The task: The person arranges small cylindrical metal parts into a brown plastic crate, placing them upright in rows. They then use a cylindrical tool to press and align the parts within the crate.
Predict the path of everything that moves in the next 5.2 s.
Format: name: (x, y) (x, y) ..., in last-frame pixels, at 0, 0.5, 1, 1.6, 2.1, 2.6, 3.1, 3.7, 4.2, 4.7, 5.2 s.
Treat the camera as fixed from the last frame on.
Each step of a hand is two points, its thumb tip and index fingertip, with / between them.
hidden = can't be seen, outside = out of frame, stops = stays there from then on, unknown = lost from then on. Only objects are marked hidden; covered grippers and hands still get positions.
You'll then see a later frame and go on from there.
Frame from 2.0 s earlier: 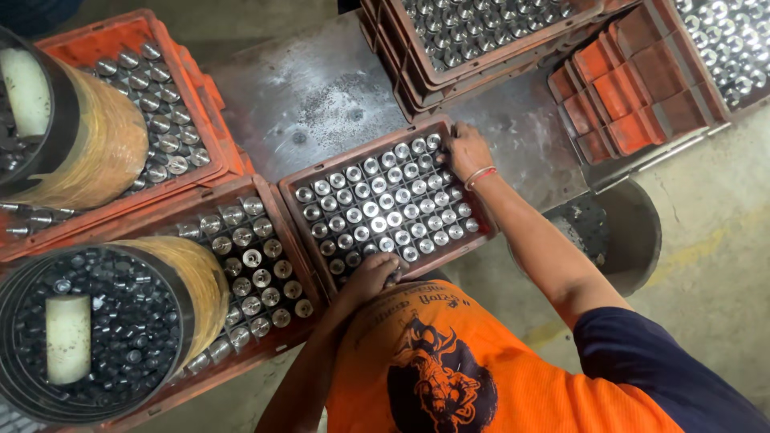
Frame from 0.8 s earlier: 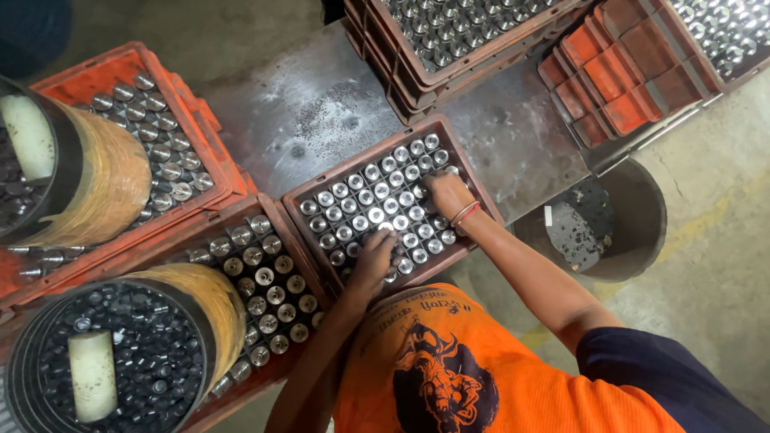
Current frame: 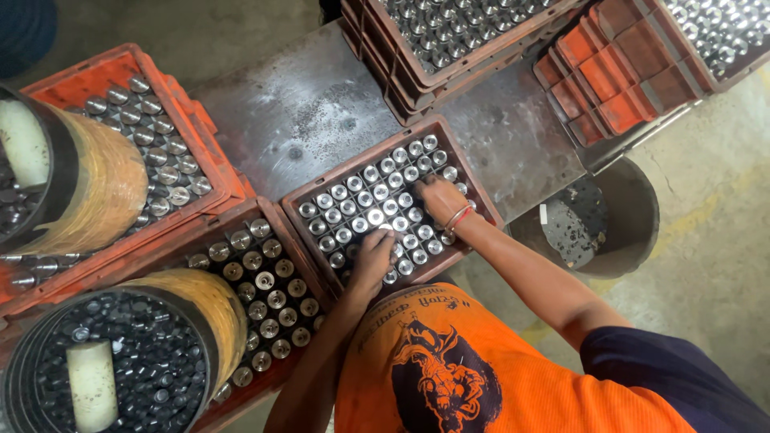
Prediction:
left hand: (393, 234)/(402, 240) (389, 233)/(384, 228) (398, 229)/(399, 239) (400, 237)/(394, 233) (409, 244)/(401, 239) (402, 246)/(407, 242) (392, 232)/(389, 224) (402, 229)/(408, 242) (404, 233)/(400, 233) (401, 238)/(403, 242) (400, 244)/(408, 245)
right hand: (425, 193)/(421, 187) (397, 239)/(392, 236) (443, 177)/(440, 175) (438, 177)/(434, 166) (423, 220)/(420, 217) (459, 169)/(457, 166) (401, 243)/(402, 228) (440, 210)/(440, 204) (416, 236)/(413, 217) (439, 202)/(443, 198) (458, 205)/(449, 195)

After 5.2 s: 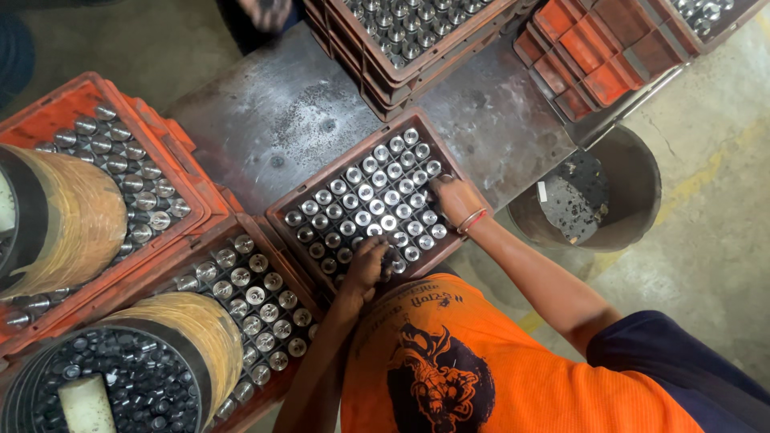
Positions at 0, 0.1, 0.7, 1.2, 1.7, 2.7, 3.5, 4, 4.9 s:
left hand: (387, 244)/(395, 244) (388, 243)/(394, 244) (391, 240)/(385, 235) (387, 236)/(390, 245) (391, 241)/(402, 244) (405, 275)/(409, 278) (399, 275)/(401, 276) (397, 275)/(399, 277) (393, 277)/(399, 280)
right hand: (443, 198)/(433, 188) (441, 197)/(434, 186) (396, 253)/(390, 243) (457, 194)/(454, 185) (439, 185)/(443, 186) (434, 226)/(434, 215) (416, 193)/(426, 189) (416, 195)/(427, 188) (437, 182)/(448, 180)

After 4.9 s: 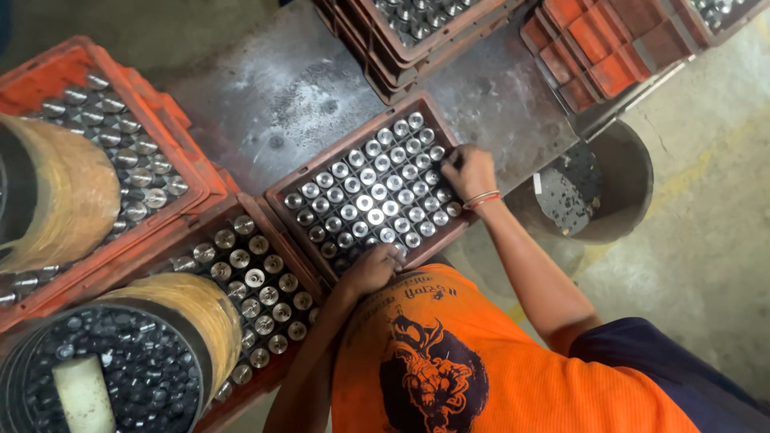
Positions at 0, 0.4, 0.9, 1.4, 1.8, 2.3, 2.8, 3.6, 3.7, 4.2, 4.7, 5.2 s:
left hand: (396, 261)/(401, 263) (386, 256)/(392, 251) (385, 229)/(386, 234) (395, 232)/(399, 214) (391, 232)/(397, 223) (402, 219)/(404, 230) (397, 231)/(388, 214) (382, 200)/(383, 204) (381, 200)/(383, 205) (385, 195)/(385, 201) (389, 195)/(389, 201) (382, 195)/(382, 200)
right hand: (442, 168)/(453, 167) (435, 180)/(438, 170) (434, 176)/(434, 169) (402, 250)/(403, 239) (453, 196)/(445, 188) (435, 201)/(439, 189) (413, 245)/(407, 228) (466, 184)/(464, 179) (465, 188)/(464, 182) (465, 185)/(465, 173) (466, 193)/(462, 190) (454, 187)/(454, 184)

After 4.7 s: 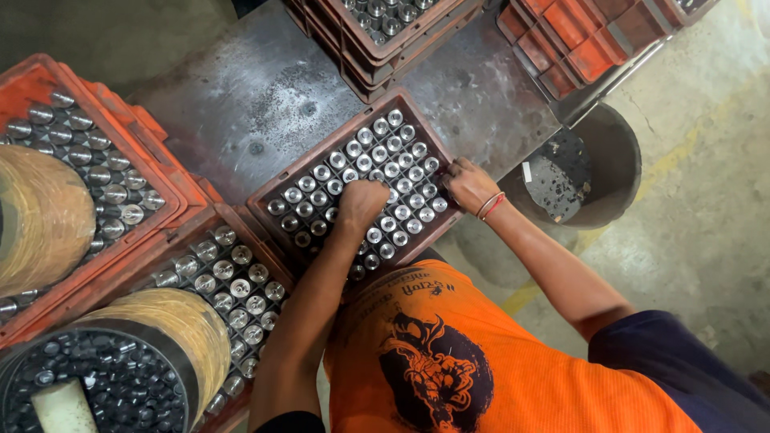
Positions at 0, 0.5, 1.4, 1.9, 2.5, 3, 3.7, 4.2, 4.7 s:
left hand: (376, 193)/(376, 199) (369, 193)/(369, 198) (349, 193)/(344, 189) (348, 194)/(342, 189) (349, 196)/(341, 192) (351, 198)/(341, 194) (353, 200)/(345, 196) (405, 197)/(396, 194) (408, 205)/(406, 211)
right hand: (452, 186)/(449, 183) (440, 181)/(440, 177) (444, 172)/(440, 167) (402, 198)/(401, 181) (412, 195)/(412, 188) (447, 182)/(448, 176) (447, 198)/(452, 201) (436, 185)/(434, 178) (410, 209)/(407, 198)

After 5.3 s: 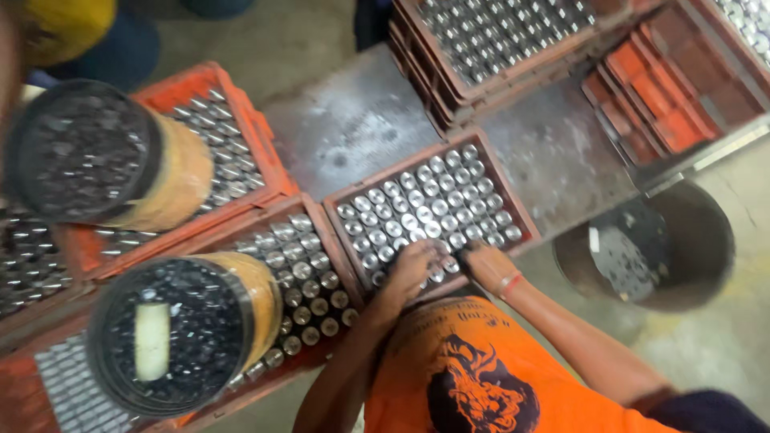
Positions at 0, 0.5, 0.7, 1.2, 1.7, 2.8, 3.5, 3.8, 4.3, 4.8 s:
off-white cylindrical pressing tool: (152, 340) (152, 340) (152, 340) (152, 340) (152, 340) (152, 340) (152, 340) (152, 340) (152, 340) (159, 323)
left hand: (437, 250)/(442, 246) (428, 268)/(435, 280) (440, 273)/(445, 281) (452, 309)/(451, 310) (478, 315)/(475, 316) (477, 310)/(476, 304) (468, 311)/(467, 304) (457, 297)/(464, 296) (461, 301)/(464, 301) (217, 322)/(187, 323)
right hand: (468, 264)/(466, 262) (477, 265)/(477, 262) (471, 265)/(469, 261) (497, 252)/(493, 248) (491, 243)/(490, 240) (506, 235)/(509, 230) (520, 237)/(522, 230) (517, 239)/(520, 231) (519, 227)/(519, 225) (514, 232)/(520, 226)

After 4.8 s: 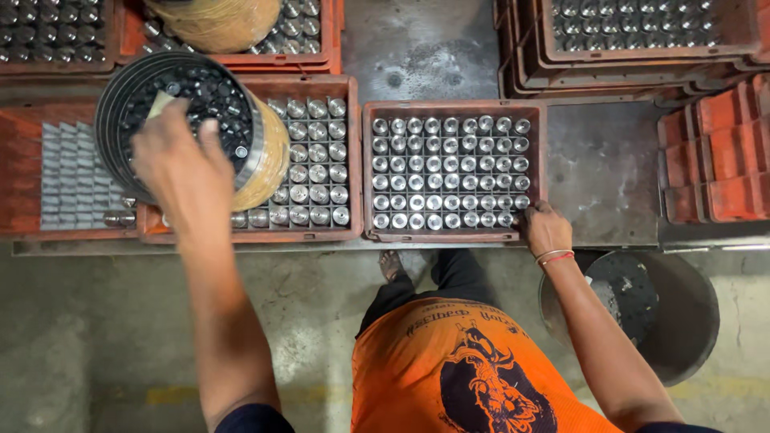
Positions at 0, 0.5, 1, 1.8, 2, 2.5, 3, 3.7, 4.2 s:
off-white cylindrical pressing tool: (156, 114) (162, 118) (131, 109) (441, 228) (414, 207) (396, 208) (404, 165) (385, 153) (376, 126)
left hand: (210, 129)/(183, 112) (173, 145)/(138, 130) (163, 145)/(127, 130) (407, 236)/(387, 211) (315, 198)/(296, 186) (307, 198)/(297, 193) (301, 200)/(288, 189) (308, 201)/(292, 192) (312, 200)/(297, 196)
right hand: (519, 219)/(528, 217) (525, 217)/(524, 215) (517, 219)/(518, 224) (437, 246)/(454, 194) (407, 216)/(415, 185) (386, 216)/(394, 195) (396, 171)/(412, 145) (370, 158)/(375, 127) (365, 134)/(369, 107)

